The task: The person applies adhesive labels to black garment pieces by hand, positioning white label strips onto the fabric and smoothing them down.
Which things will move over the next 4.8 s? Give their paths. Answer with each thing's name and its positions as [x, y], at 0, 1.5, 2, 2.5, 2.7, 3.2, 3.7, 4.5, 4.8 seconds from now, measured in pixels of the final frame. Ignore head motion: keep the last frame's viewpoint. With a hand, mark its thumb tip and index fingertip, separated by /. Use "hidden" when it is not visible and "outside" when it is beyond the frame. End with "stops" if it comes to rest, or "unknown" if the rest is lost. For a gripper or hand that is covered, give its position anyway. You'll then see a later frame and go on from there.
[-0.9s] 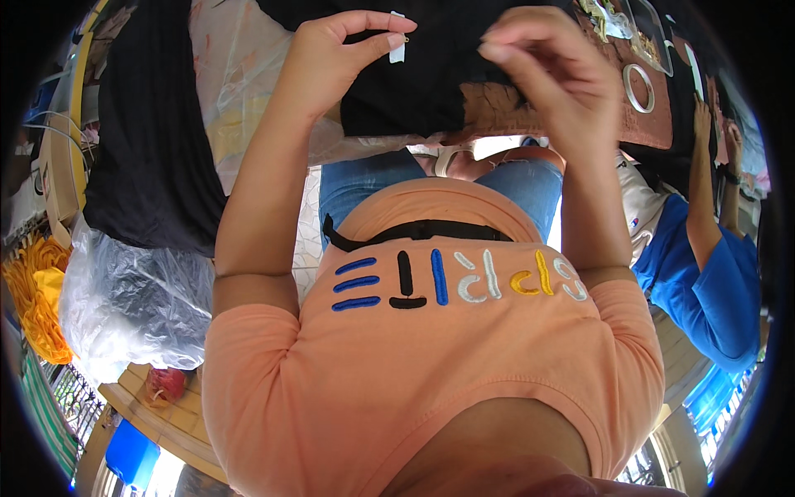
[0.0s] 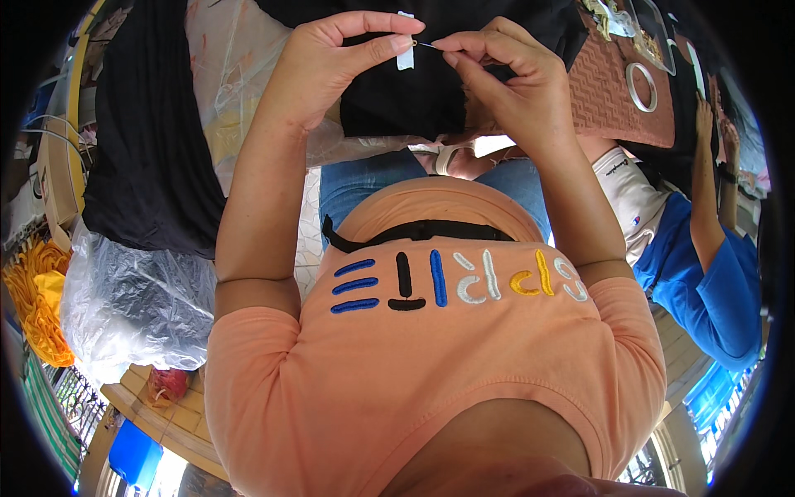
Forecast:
right hand: [453, 60]/[440, 45] [423, 45]/[421, 30] outside outside outside [603, 1]/outside [470, 41]/[461, 33] [458, 52]/[448, 40] [447, 49]/[441, 41]

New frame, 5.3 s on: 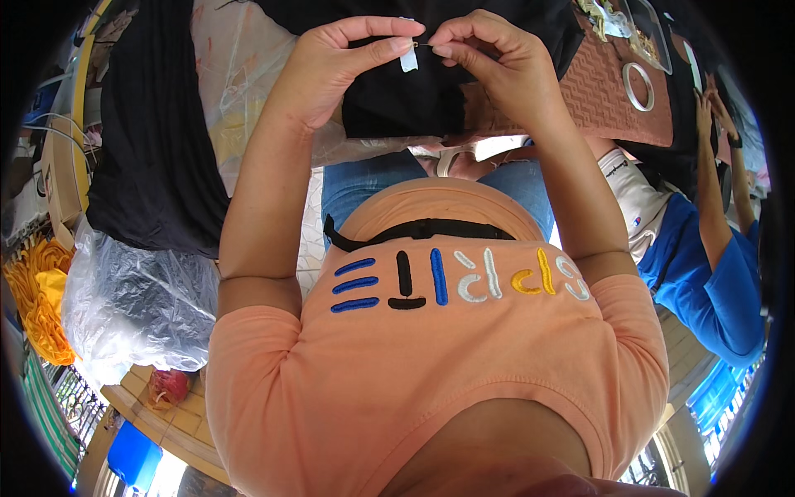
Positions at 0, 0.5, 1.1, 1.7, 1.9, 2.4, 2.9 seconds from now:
thin metal sewing needle: [424, 45] hidden hidden [444, 39] [447, 36] [457, 38] [435, 46]
right hand: [445, 51]/[438, 42] [428, 49]/[426, 33] outside [473, 35]/[469, 28] [479, 30]/[477, 25] [478, 26]/[478, 20] [468, 43]/[463, 36]

